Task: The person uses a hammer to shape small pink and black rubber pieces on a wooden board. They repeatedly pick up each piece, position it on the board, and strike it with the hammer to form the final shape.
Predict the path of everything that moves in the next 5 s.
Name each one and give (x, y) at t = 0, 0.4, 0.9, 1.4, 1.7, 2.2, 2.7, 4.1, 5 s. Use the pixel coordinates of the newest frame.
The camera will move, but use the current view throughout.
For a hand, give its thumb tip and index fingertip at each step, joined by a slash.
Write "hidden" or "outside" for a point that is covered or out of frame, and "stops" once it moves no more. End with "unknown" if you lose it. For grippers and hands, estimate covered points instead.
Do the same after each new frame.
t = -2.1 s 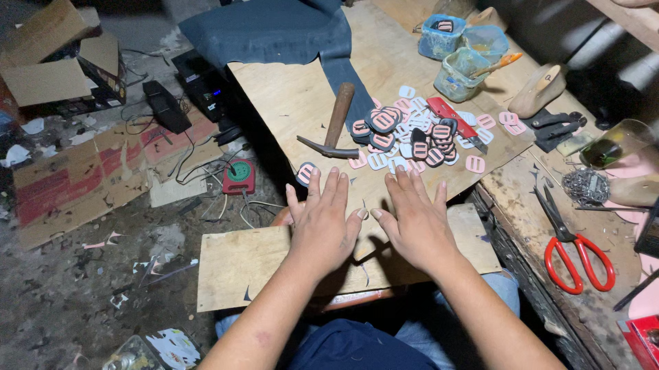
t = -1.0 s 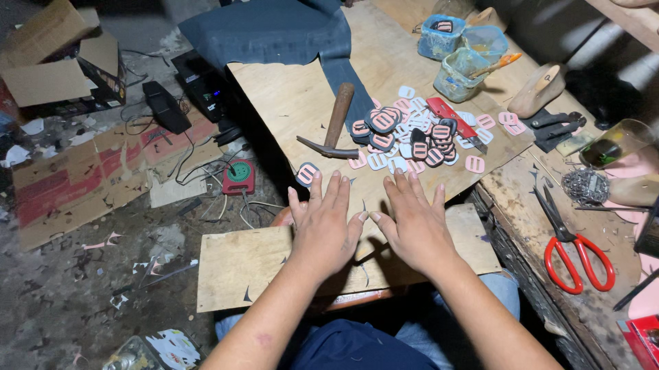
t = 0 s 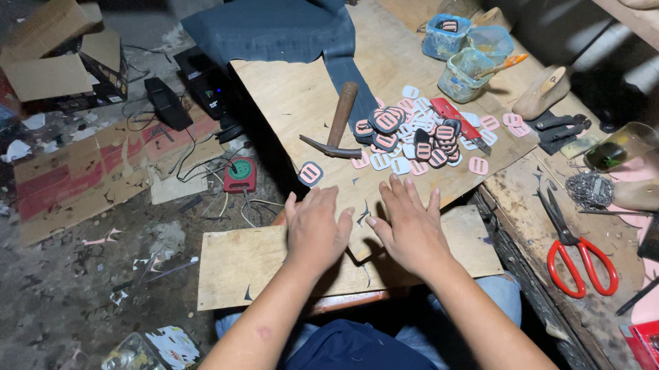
wooden-handled hammer: (340, 124) (340, 124) (337, 120) (335, 119) (346, 127) (299, 187) (289, 193) (254, 195) (263, 202)
pink and black rubber buckle piece: (310, 174) (310, 173) (305, 177) (300, 183) (293, 222) (293, 234) (269, 241) stops
left hand: (350, 213)/(334, 189) (316, 169)/(292, 174) (304, 181)/(300, 174) (300, 182)/(303, 181) (295, 217)/(296, 215) (294, 232)/(290, 230) (268, 238)/(266, 233) (269, 238)/(261, 237) (268, 234)/(262, 231)
right hand: (371, 221)/(387, 185) (355, 240)/(360, 210) (332, 150)/(351, 147) (327, 138)/(351, 138) (335, 150)/(356, 141) (307, 220)/(319, 202) (290, 225)/(299, 205) (271, 225)/(275, 205) (283, 231)/(282, 211)

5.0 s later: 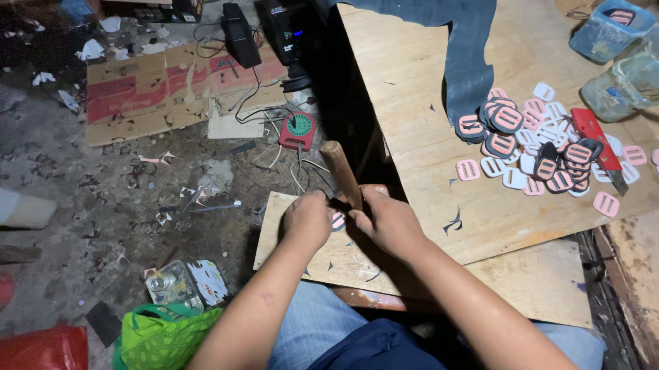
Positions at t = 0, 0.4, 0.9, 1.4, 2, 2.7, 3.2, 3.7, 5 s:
wooden-handled hammer: (345, 181) (348, 172) (340, 170) (349, 169) (351, 168) (410, 190) (436, 194) (402, 231) (381, 207)
pink and black rubber buckle piece: (337, 220) (338, 217) (338, 219) (341, 217) (340, 217) (342, 214) (335, 248) (328, 278) (341, 235)
narrow plywood board: (417, 265) (417, 265) (417, 265) (417, 265) (417, 265) (419, 268) (422, 294) (417, 340) (410, 337)
left hand: (331, 210)/(324, 205) (338, 216)/(330, 209) (339, 219)/(332, 211) (335, 209)/(332, 204) (336, 211)/(331, 207) (350, 229)/(342, 198) (348, 263)/(337, 240) (343, 289)/(334, 263) (342, 230)/(344, 221)
right hand: (354, 215)/(358, 194) (353, 209)/(362, 191) (352, 206)/(362, 190) (354, 206)/(361, 189) (356, 207)/(360, 190) (388, 225)/(402, 212) (409, 231)/(418, 223) (382, 263)/(392, 250) (367, 238)/(384, 224)

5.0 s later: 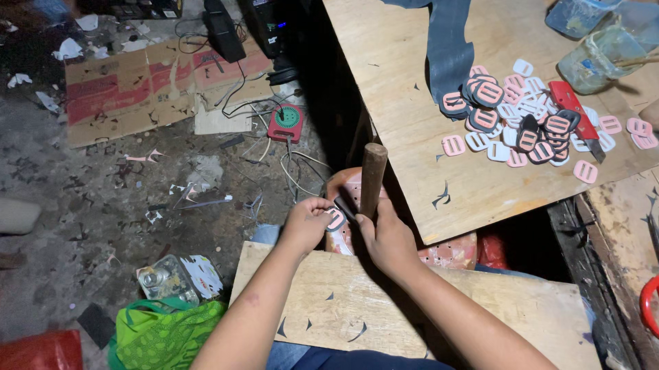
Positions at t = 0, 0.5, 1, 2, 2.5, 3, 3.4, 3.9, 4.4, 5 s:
wooden-handled hammer: (371, 187) (350, 181) (347, 174) (338, 171) (335, 167) (334, 165) (340, 164) (338, 182) (332, 175) (338, 180)
left hand: (335, 214)/(335, 205) (330, 213)/(329, 209) (329, 212)/(329, 207) (331, 211)/(327, 209) (332, 212)/(327, 210) (333, 212)/(327, 211) (333, 211)/(327, 209) (331, 218)/(327, 214) (332, 214)/(328, 211) (331, 217)/(323, 214)
right hand: (359, 218)/(375, 203) (351, 215)/(363, 202) (348, 209)/(359, 196) (349, 208)/(355, 190) (352, 206)/(344, 178) (349, 205)/(345, 179) (350, 205)/(351, 183) (352, 217)/(363, 203) (353, 211)/(356, 195) (357, 215)/(363, 197)

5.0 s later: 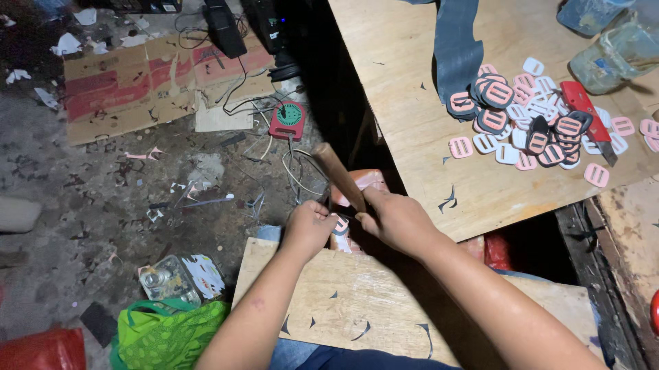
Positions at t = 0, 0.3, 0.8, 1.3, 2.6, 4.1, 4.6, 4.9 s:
right hand: (361, 218)/(367, 200) (353, 213)/(360, 199) (352, 214)/(361, 202) (353, 217)/(360, 203) (349, 209)/(354, 195) (351, 212)/(356, 199) (347, 209)/(350, 192) (352, 217)/(358, 203)

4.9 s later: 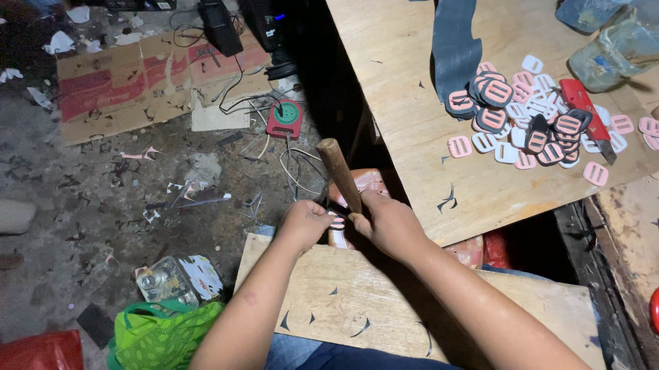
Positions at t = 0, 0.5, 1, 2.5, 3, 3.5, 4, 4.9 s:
wooden-handled hammer: (343, 180) (337, 176) (328, 176) (323, 181) (333, 174) (405, 258) (420, 258) (422, 258)
pink and black rubber buckle piece: (336, 221) (336, 221) (337, 221) (334, 223) (335, 225) (338, 210) (324, 174) (356, 235)
left hand: (335, 216)/(328, 218) (332, 212)/(327, 215) (331, 210)/(328, 211) (339, 219)/(327, 217) (338, 225)/(321, 219) (336, 210)/(326, 211) (327, 167)/(318, 169) (357, 247)/(356, 229)
right hand: (350, 218)/(356, 203) (351, 214)/(360, 197) (353, 212)/(342, 192) (350, 216)/(350, 197) (357, 214)/(356, 195) (397, 295)/(390, 278) (394, 281)/(392, 277) (400, 271)/(402, 256)

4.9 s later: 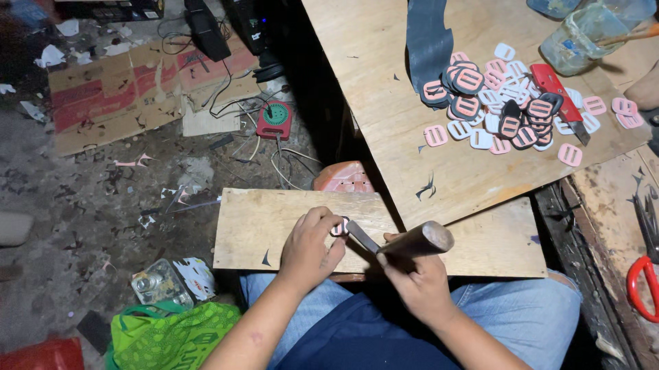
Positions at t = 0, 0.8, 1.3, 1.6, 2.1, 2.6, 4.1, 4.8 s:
wooden-handled hammer: (404, 245) (403, 260) (384, 247) (385, 229) (383, 229) (382, 223) (391, 243) (378, 252)
left hand: (341, 237)/(339, 220) (343, 237)/(341, 229) (344, 236)/(342, 233) (343, 237)/(342, 235) (353, 243)/(346, 233) (348, 239)/(346, 233) (344, 246)/(343, 239) (343, 247)/(342, 239)
right hand: (383, 259)/(385, 244) (401, 263)/(395, 228) (379, 241)/(376, 235) (379, 239)/(377, 217) (381, 238)/(381, 214) (376, 238)/(375, 222) (387, 255)/(384, 239) (380, 259)/(378, 236)

